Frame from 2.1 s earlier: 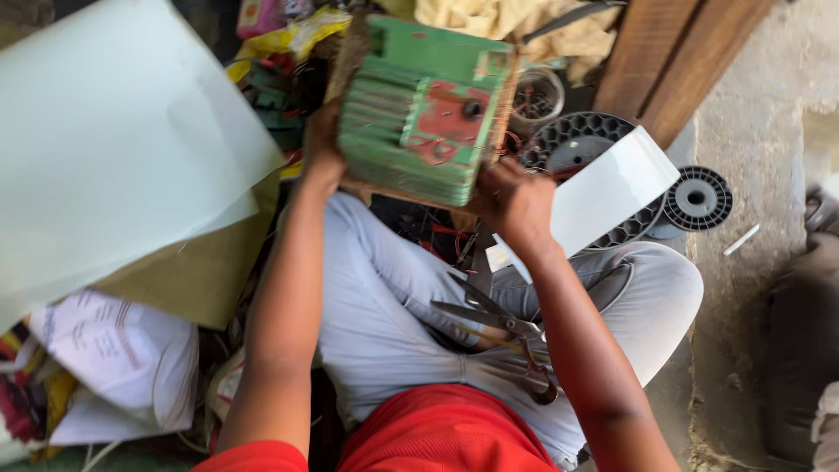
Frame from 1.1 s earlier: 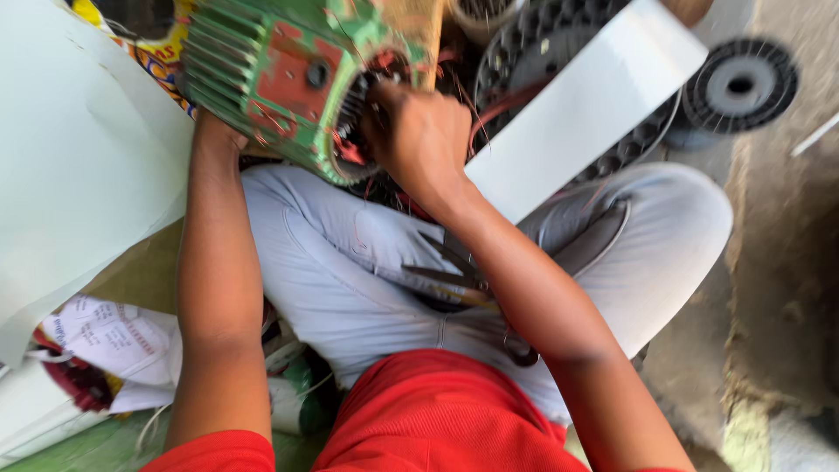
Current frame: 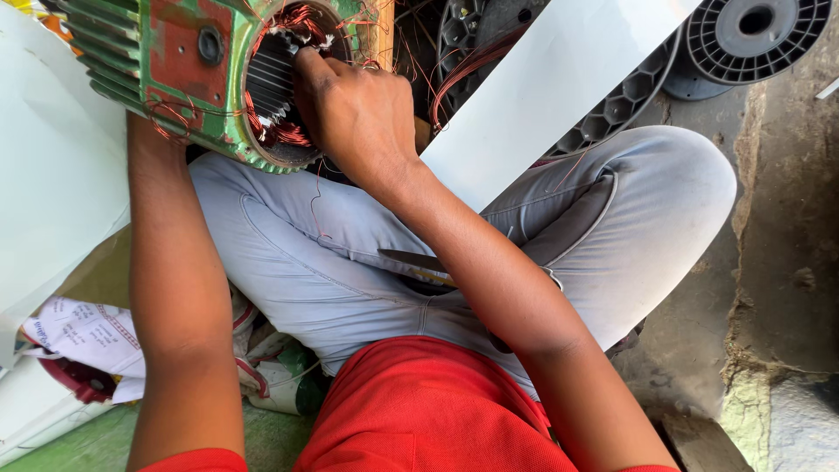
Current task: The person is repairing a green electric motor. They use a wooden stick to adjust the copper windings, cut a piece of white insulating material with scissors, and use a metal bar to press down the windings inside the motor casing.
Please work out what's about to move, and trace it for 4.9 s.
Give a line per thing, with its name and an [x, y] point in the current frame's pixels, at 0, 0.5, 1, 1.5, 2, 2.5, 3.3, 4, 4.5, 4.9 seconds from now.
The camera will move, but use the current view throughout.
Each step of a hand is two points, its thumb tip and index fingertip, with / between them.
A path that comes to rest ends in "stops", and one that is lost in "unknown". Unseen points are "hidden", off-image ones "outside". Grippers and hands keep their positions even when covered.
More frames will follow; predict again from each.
green electric motor: [210, 63] [251, 55] [257, 66] [252, 58] [201, 98] [237, 98] [223, 92] [199, 106] [207, 92] [207, 92]
large metal scissors: [433, 267] [433, 267] [433, 267] [433, 267] [433, 267] [461, 286] [473, 323] [455, 335] stops
left hand: [181, 46]/[189, 24] [183, 47]/[192, 27] [210, 28]/[228, 34] [196, 40]/[213, 40] [330, 164]/[177, 94] [286, 159]/[174, 75] [271, 147]/[146, 81] [204, 203]/[116, 73] [178, 164]/[131, 89] [194, 157]/[143, 95]
right hand: [302, 82]/[311, 70] [354, 59]/[346, 49] [383, 65]/[396, 73] [371, 82]/[386, 85] [441, 253]/[445, 255] [449, 297]/[456, 270] [488, 298]/[477, 282] [437, 149]/[445, 125] [434, 130]/[436, 106] [468, 274]/[459, 251]

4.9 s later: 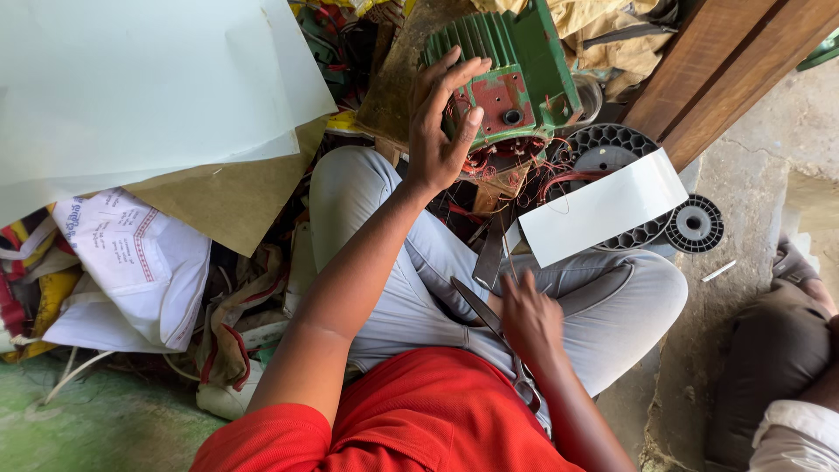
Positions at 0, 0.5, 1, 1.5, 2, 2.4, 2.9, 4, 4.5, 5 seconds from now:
thin wooden stick: hidden hidden hidden [483, 259] [569, 327] [563, 298] [556, 268] [554, 266] [541, 260] [549, 268]
left hand: [482, 109]/[478, 62] [486, 105]/[492, 86] [484, 106]/[491, 78] [416, 186]/[395, 131] [478, 240]/[482, 221] [405, 167]/[398, 147] [394, 151]/[386, 134] [404, 38]/[424, 37] [405, 37]/[426, 35] [403, 31]/[418, 28]
right hand: [516, 294]/[510, 276] [498, 315]/[490, 287] [484, 273]/[468, 242] [547, 313]/[537, 287] [494, 286]/[486, 258] [507, 194]/[497, 157] [501, 182]/[488, 135] [496, 171]/[481, 131] [493, 181]/[486, 132] [510, 217]/[507, 168]

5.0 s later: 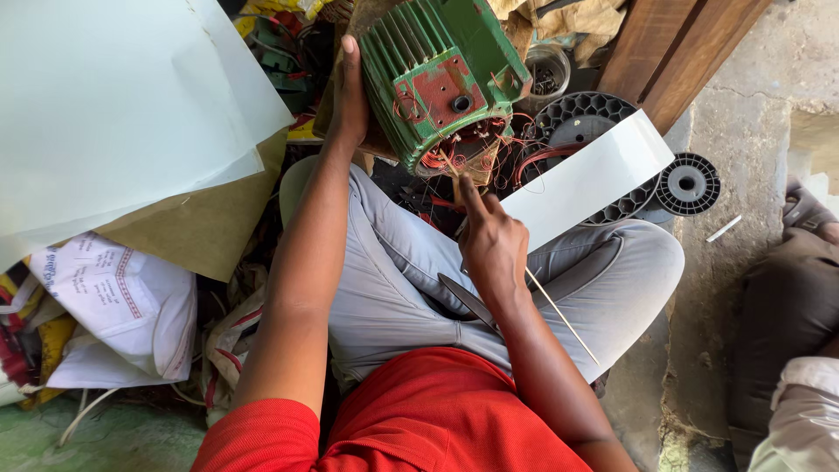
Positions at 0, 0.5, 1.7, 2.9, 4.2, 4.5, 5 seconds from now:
green electric motor: [443, 81] [443, 82] [438, 83] [436, 93] stops
thin wooden stick: [524, 267] [517, 252] [450, 151] [431, 250] stops
long flat metal bar: hidden hidden hidden [470, 242] [640, 358] [459, 379] [485, 347]
left hand: [342, 44]/[365, 35] [347, 48]/[362, 44] [341, 48]/[365, 45] [421, 154]/[381, 96] [499, 421]/[532, 375] [437, 311]/[477, 291] [499, 281]/[508, 259]
right hand: [478, 220]/[466, 171] [468, 207]/[457, 156] [464, 199]/[454, 157] [476, 279]/[466, 267] [608, 414]/[600, 370] [584, 407]/[572, 327] [514, 367]/[506, 316]

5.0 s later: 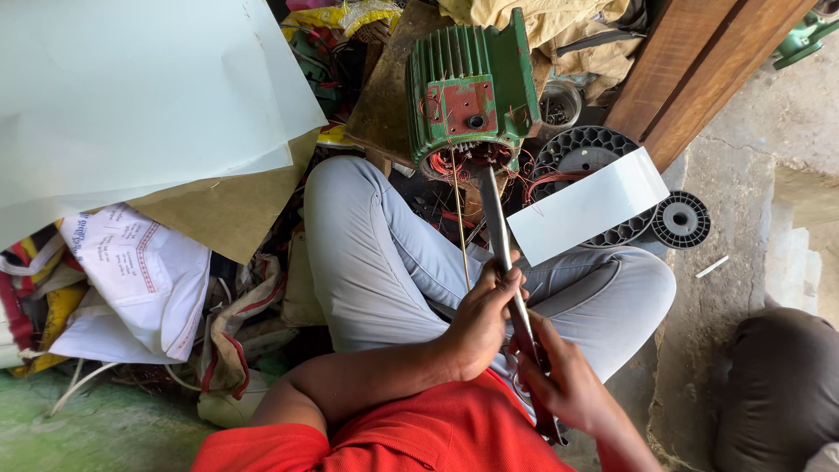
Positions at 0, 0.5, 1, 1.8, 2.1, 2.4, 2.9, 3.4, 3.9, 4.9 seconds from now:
long flat metal bar: [515, 299] [494, 254] [482, 254] [466, 244] [466, 243] [463, 243] [462, 245] [462, 243] [462, 241] [473, 239]
left hand: [513, 274]/[521, 257] [487, 280]/[527, 285] [479, 274]/[504, 303] [456, 259]/[475, 286] [459, 260]/[477, 284] [454, 258]/[473, 283] [453, 260]/[470, 283] [453, 258]/[472, 284] [453, 255]/[473, 283] [464, 251]/[487, 279]
right hand: [520, 359]/[515, 310] [497, 284]/[496, 241] [671, 276]/[665, 279] [690, 302]/[691, 299] [495, 277]/[496, 259] [478, 250]/[486, 244] [481, 257]/[507, 255] [440, 239]/[437, 239] [429, 227]/[428, 229] [502, 167]/[499, 172]

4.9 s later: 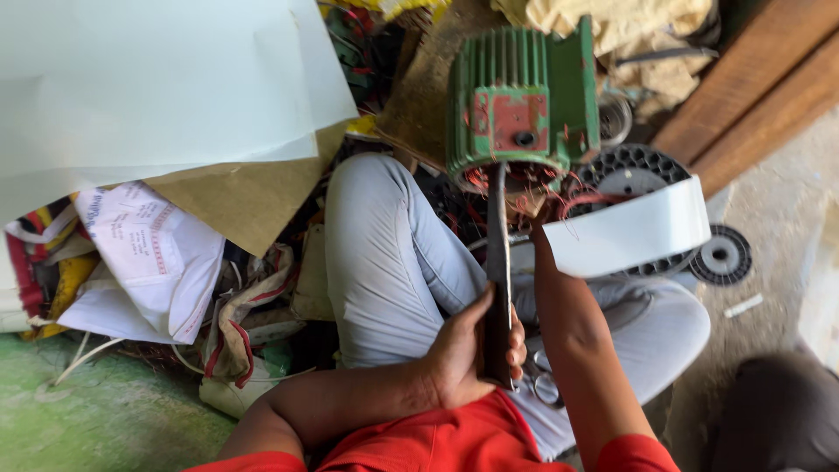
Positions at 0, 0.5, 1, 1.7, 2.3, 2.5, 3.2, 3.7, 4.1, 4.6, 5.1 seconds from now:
long flat metal bar: [498, 270] [504, 269] [508, 284] [509, 288] [517, 287] [528, 272] [515, 278] [516, 273] [514, 283] [536, 290] [520, 302]
short metal chisel: hidden hidden hidden [531, 223] outside outside [747, 250] [594, 194] [529, 204] [744, 209] [568, 229]
left hand: [487, 282]/[509, 317] [496, 286]/[516, 318] [541, 329]/[527, 344] [548, 364]/[526, 360] [571, 341]/[547, 355] [571, 298]/[551, 318] [551, 310]/[538, 314] [558, 323]/[539, 333] [563, 348]/[538, 363] [583, 324]/[575, 347] [571, 376]/[550, 376]
right hand: [529, 178]/[525, 182] [529, 192]/[521, 200] [540, 327]/[529, 340] [573, 255]/[575, 239] outside outside [689, 265]/[716, 228] [612, 229]/[619, 202] [578, 225]/[564, 201] [715, 242]/[772, 213] [572, 235]/[575, 208]

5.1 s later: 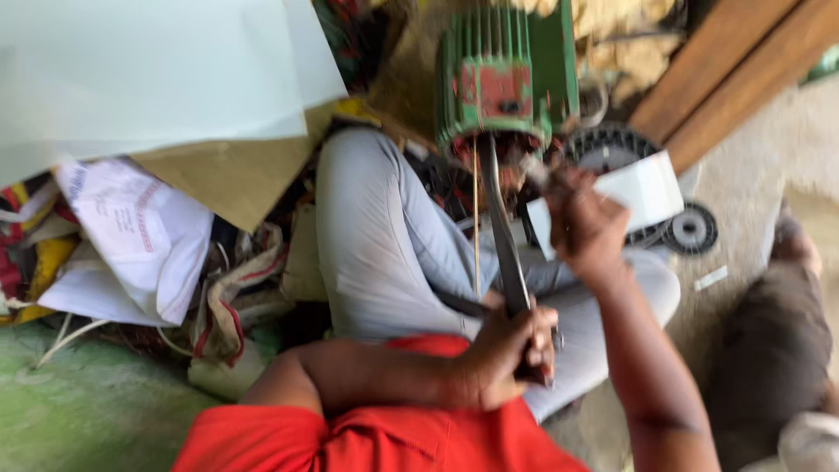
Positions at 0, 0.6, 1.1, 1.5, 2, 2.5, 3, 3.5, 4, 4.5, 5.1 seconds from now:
long flat metal bar: [506, 254] [506, 254] [521, 224] [507, 221] [526, 223] [513, 233] [508, 226] [508, 224] [504, 223] [508, 229] [510, 231]
short metal chisel: [548, 184] [542, 189] [792, 212] [528, 160] [677, 119] [714, 129] [681, 132] [635, 158] [601, 136] [614, 135] [603, 155]
left hand: [554, 317]/[534, 319] [544, 317]/[526, 318] [530, 222]/[537, 247] [516, 234]/[525, 245] [525, 234]/[535, 262] [519, 248]/[522, 281] [510, 236]/[517, 267] [506, 220]/[514, 266] [500, 233]/[512, 259] [501, 237]/[516, 263] [504, 239]/[517, 265]
right hand: [552, 189]/[554, 163] [561, 219]/[561, 210] [754, 222]/[817, 189] [550, 186]/[553, 155] [675, 136]/[680, 111] [697, 160]/[704, 132] [674, 165]/[680, 131] [631, 165]/[645, 140] [603, 159]/[619, 138] [606, 151]/[625, 131] [594, 163]/[615, 144]

